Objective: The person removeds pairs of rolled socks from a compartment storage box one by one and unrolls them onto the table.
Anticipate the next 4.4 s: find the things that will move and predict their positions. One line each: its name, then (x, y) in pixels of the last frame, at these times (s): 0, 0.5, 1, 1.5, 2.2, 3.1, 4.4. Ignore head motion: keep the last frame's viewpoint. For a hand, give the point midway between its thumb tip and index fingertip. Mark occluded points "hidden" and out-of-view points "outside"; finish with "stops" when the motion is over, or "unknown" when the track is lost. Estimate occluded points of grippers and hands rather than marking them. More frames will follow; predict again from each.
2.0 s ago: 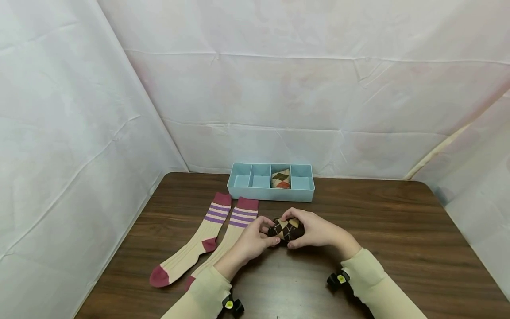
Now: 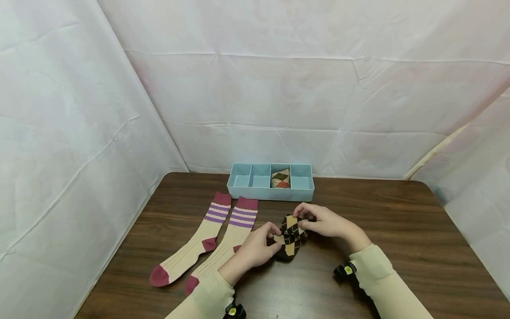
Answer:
dark brown argyle sock: (290, 238) (291, 238) (294, 242) (302, 245) (305, 244) (306, 247) (313, 252)
left hand: (280, 242) (280, 244) (284, 249) (291, 257) (291, 258) (294, 260) (297, 275)
right hand: (296, 221) (296, 220) (298, 234) (307, 222) (313, 218) (312, 221) (318, 221)

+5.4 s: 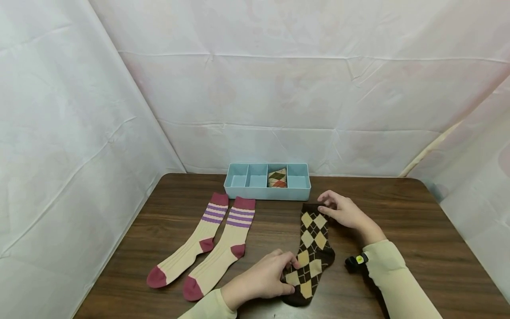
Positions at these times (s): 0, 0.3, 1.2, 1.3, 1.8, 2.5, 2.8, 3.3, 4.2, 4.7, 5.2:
dark brown argyle sock: (313, 253) (313, 254) (312, 254) (312, 254) (312, 255) (308, 256) (304, 254) (292, 244) (266, 246) stops
left hand: (297, 283) (296, 284) (296, 285) (296, 284) (296, 289) (291, 288) (287, 286) (268, 277) (246, 278) stops
right hand: (319, 206) (318, 209) (312, 215) (312, 216) (314, 219) (312, 217) (309, 217) (302, 204) (280, 211) stops

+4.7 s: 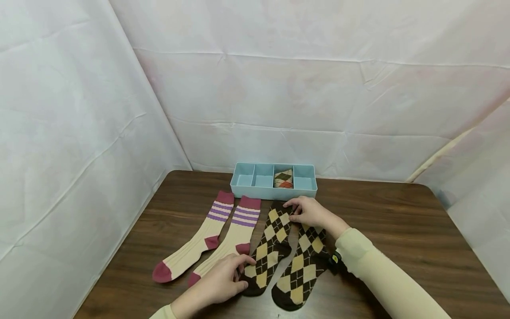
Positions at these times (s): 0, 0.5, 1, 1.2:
left hand: (252, 278) (252, 280) (246, 255) (241, 230)
right hand: (285, 214) (286, 214) (289, 207) (290, 201)

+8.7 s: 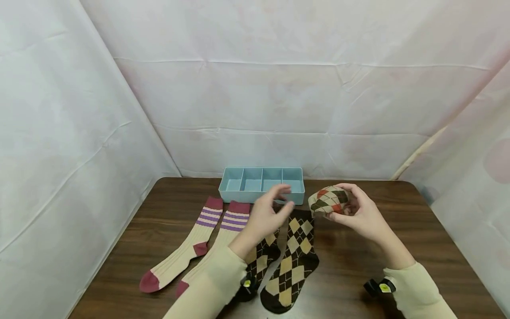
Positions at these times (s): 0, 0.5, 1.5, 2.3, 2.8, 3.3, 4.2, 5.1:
beige, orange and green argyle sock pair: (328, 200) (322, 205) (325, 211) (341, 237) (341, 241) (345, 246) (349, 255) (349, 259)
left hand: (291, 195) (311, 210) (310, 211) (328, 232) (329, 238) (333, 244) (335, 259) (340, 261)
right hand: (332, 202) (323, 207) (330, 212) (347, 241) (352, 237) (357, 235) (358, 236) (355, 242)

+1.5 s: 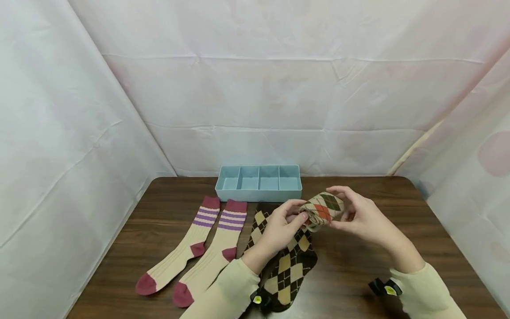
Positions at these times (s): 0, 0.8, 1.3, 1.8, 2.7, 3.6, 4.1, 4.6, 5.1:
beige, orange and green argyle sock pair: (323, 209) (339, 235) (339, 239) (343, 243) (347, 252) (348, 256) (355, 262) stops
left hand: (308, 209) (326, 229) (327, 235) (331, 241) (334, 257) (338, 258) (342, 270) stops
right hand: (329, 209) (345, 239) (350, 234) (355, 232) (356, 233) (354, 239) (360, 228) (360, 235) (360, 235)

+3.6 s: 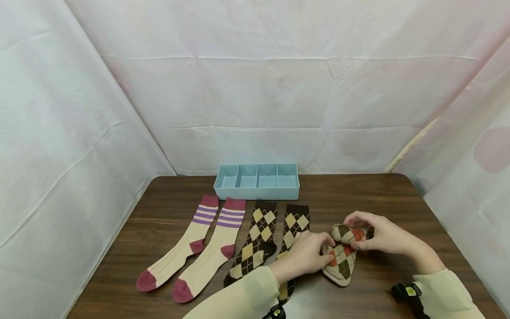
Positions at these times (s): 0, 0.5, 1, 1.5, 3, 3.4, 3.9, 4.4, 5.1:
beige, orange and green argyle sock pair: (344, 253) (351, 258) (351, 258) (350, 257) (352, 256) (353, 256) (352, 255) (353, 256) (358, 260)
left hand: (335, 254) (339, 266) (337, 268) (337, 268) (338, 271) (337, 270) (336, 269) (339, 271) (343, 281)
right hand: (350, 235) (356, 225) (356, 232) (357, 231) (357, 214) (356, 220) (356, 223) (360, 216) (364, 206)

